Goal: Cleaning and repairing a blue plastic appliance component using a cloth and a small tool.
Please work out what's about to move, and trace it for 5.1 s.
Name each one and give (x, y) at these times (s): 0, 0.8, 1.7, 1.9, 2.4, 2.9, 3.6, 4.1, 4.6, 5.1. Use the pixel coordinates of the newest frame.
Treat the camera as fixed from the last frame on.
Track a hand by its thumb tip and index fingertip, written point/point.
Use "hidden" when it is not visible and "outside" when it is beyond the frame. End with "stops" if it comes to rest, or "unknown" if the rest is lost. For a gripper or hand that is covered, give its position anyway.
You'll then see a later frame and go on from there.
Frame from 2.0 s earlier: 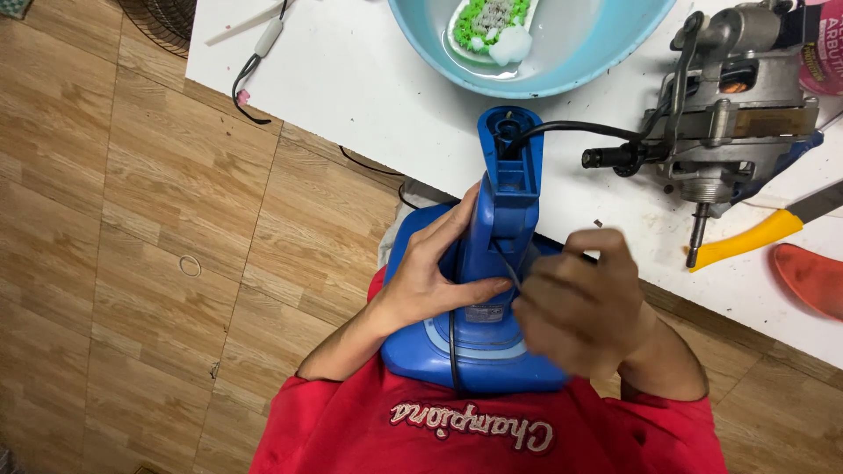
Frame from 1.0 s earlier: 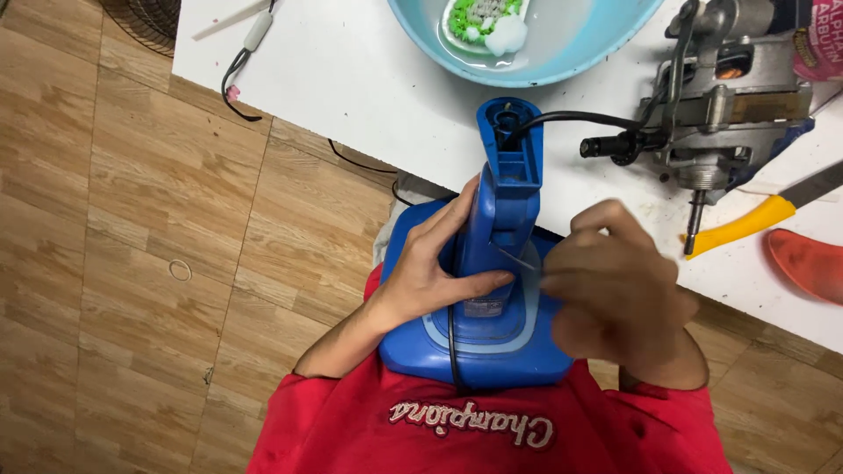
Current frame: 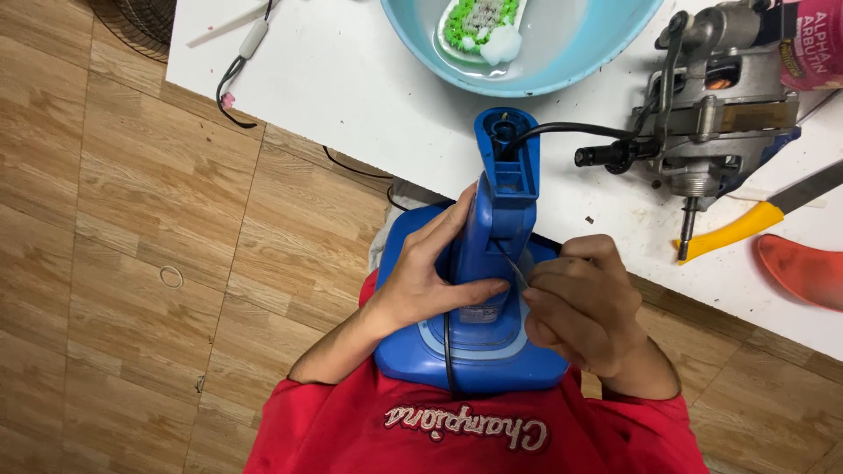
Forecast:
thin metal pick tool: (524, 280) (515, 286) (514, 290) (523, 296) (552, 274) (582, 316) (558, 309) (509, 270) (576, 298) (546, 279)
left hand: (504, 286)/(472, 182) (503, 282)/(471, 183) (503, 279)/(476, 174) (502, 281)/(476, 176) (507, 282)/(476, 178) (503, 291)/(455, 197) (439, 257)/(438, 245) (441, 234)/(443, 219) (427, 231)/(434, 245) (442, 226)/(444, 237)
right hand: (521, 302)/(517, 299) (503, 324)/(504, 301) (495, 322)/(510, 314) (511, 322)/(523, 320) (572, 295)/(551, 298) (615, 339)/(573, 322) (582, 336)/(564, 338) (499, 287)/(509, 302) (627, 331)/(587, 318) (573, 323)/(544, 302)

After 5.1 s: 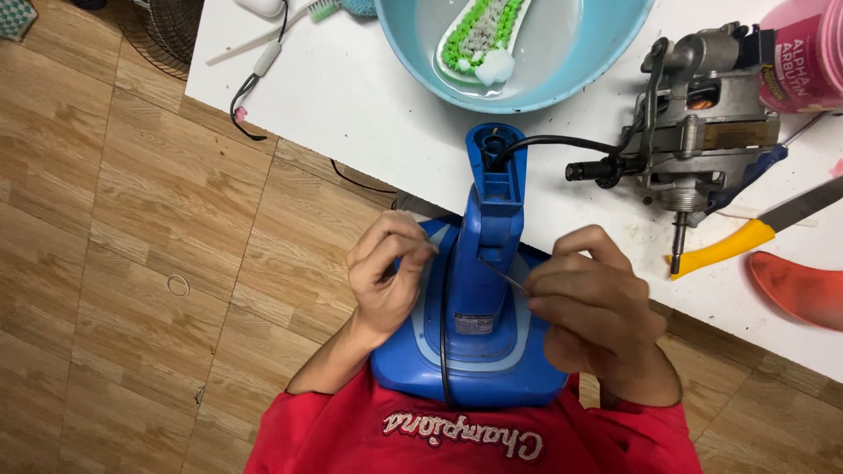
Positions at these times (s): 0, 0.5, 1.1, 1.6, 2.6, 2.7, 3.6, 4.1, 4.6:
blue plastic fan stand: (476, 300) (463, 299) (447, 298) (464, 298) (481, 306) (481, 305) (464, 304) (435, 296) (454, 299)
thin metal pick tool: (526, 290) (516, 287) (503, 327) (508, 289) (541, 276) (544, 276) (532, 340) (492, 316) (489, 278)
left hand: (432, 239)/(434, 250) (459, 273)/(443, 211) (478, 302)/(466, 206) (487, 298)/(472, 202) (496, 295)/(472, 203) (496, 295)/(471, 204) (467, 301)/(481, 288) (408, 255)/(421, 247) (412, 240)/(420, 255)
right hand: (548, 331)/(524, 312) (519, 297)/(518, 316) (507, 356)/(516, 353) (514, 310)/(522, 317) (568, 286)/(551, 284) (576, 290)/(557, 282) (530, 365)/(543, 361) (483, 364)/(498, 329) (487, 283)/(489, 292)

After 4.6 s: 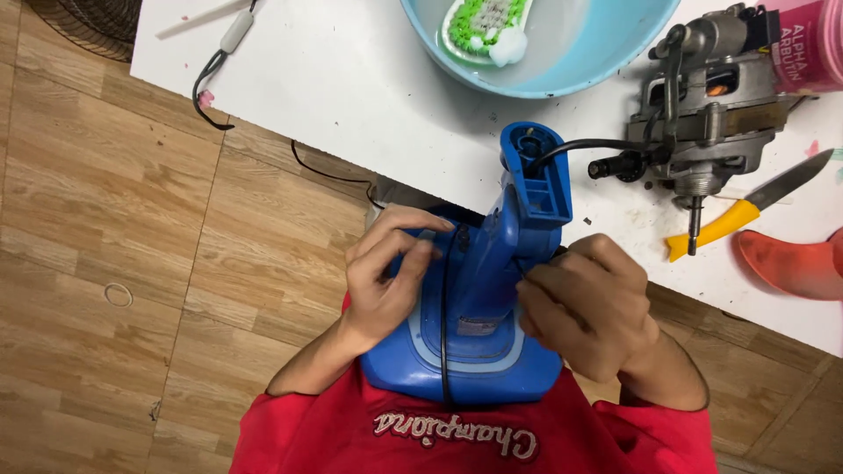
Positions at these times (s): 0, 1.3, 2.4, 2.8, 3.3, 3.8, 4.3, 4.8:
thin metal pick tool: (523, 278) (562, 308) (547, 323) (579, 323) (612, 332) (550, 290) (539, 299) (536, 301)
left hand: (430, 240)/(437, 255) (494, 262)/(482, 227) (487, 274)/(475, 227) (512, 279)/(506, 248) (532, 292)/(543, 278) (490, 267)/(472, 215) (504, 286)/(485, 201) (491, 277)/(476, 193)
right hand: (527, 284)/(520, 292) (574, 364)/(563, 322) (548, 363)/(545, 337) (633, 373)/(582, 340) (618, 363)/(619, 348) (544, 347)/(550, 317) (550, 332)/(535, 316) (512, 368)/(522, 320)

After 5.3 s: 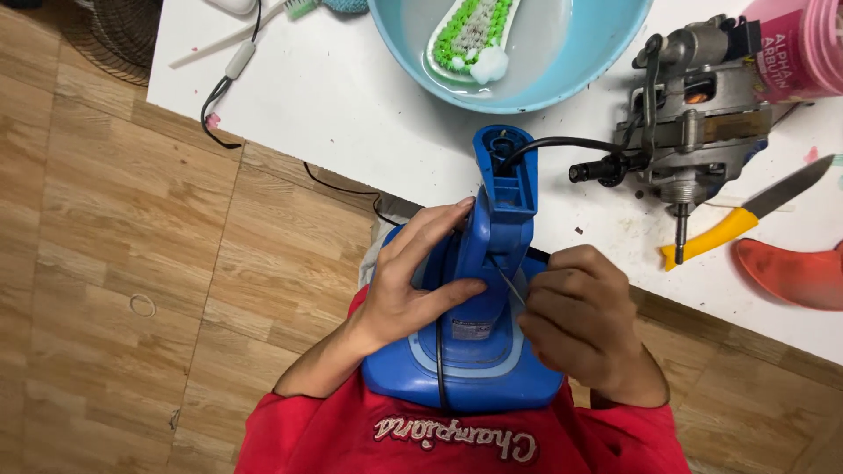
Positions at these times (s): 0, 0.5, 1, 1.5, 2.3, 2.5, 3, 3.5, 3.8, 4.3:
thin metal pick tool: (524, 304) (548, 321) (577, 330) (513, 326) (533, 301) (534, 291) (539, 301) (539, 280) (554, 285) (553, 314)
left hand: (483, 283)/(465, 207) (494, 286)/(470, 222) (497, 290)/(507, 275) (363, 277)/(381, 279) (369, 288)/(396, 283) (429, 252)/(433, 249) (425, 272)/(437, 283) (419, 260)/(428, 274) (406, 248)/(416, 249) (461, 302)/(461, 274)
right hand: (513, 314)/(522, 320) (560, 352)/(556, 339) (633, 358)/(585, 343) (502, 379)/(513, 335) (539, 334)/(538, 317) (547, 294)/(532, 313) (557, 360)/(533, 320) (559, 315)/(542, 292) (617, 302)/(569, 288) (640, 350)/(593, 322)

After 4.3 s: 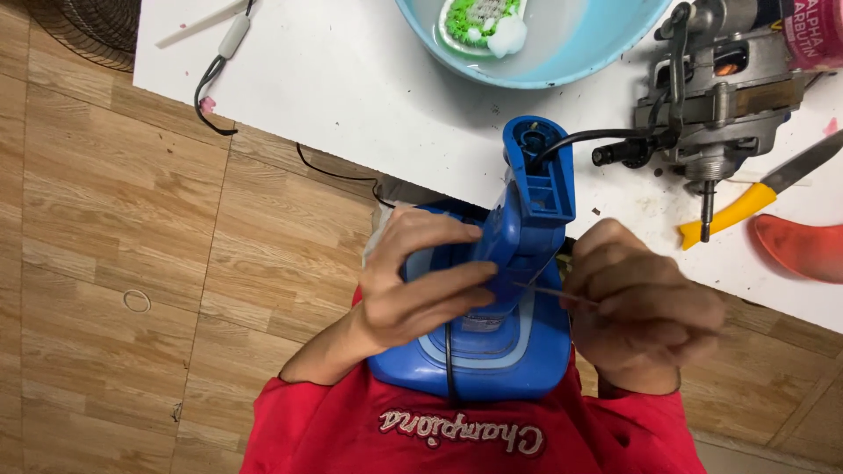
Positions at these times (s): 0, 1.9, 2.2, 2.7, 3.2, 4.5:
blue plastic fan stand: (485, 298) (489, 304) (484, 300) (489, 294) (495, 286) (484, 278)
thin metal pick tool: (586, 302) (610, 402) (563, 305) (581, 318) (564, 281) (561, 275)
left hand: (486, 292)/(488, 264) (466, 279)/(462, 236) (517, 310)/(500, 203) (519, 274)/(493, 173) (525, 270)/(494, 170) (506, 253)/(476, 156)
right hand: (684, 337)/(627, 309) (584, 362)/(627, 416) (556, 336)/(559, 323) (571, 343)/(580, 329) (578, 301)/(561, 292) (574, 314)/(561, 293)

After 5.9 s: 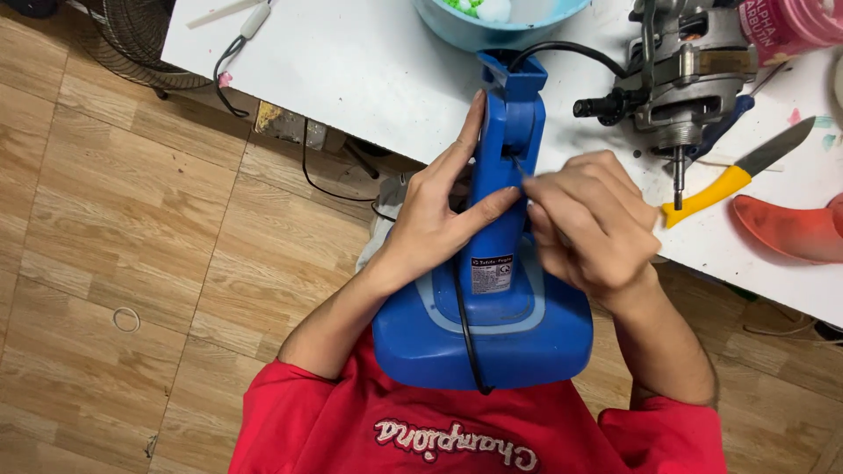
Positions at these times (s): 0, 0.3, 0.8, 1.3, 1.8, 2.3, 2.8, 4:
thin metal pick tool: (526, 178) (511, 167) (532, 227) (547, 224) (536, 210) (575, 186) (556, 195) (557, 199)
left hand: (513, 191)/(476, 95) (514, 202)/(479, 105) (512, 239)/(488, 135) (516, 216)/(483, 116) (517, 208)/(482, 109) (522, 206)/(485, 105) (523, 216)/(487, 111) (523, 224)/(490, 120)
right hand: (533, 207)/(530, 182) (524, 195)/(514, 170) (544, 244)/(524, 235) (563, 245)/(544, 239) (549, 248)/(527, 225) (603, 207)/(581, 192) (584, 220)/(570, 201) (588, 246)/(563, 208)

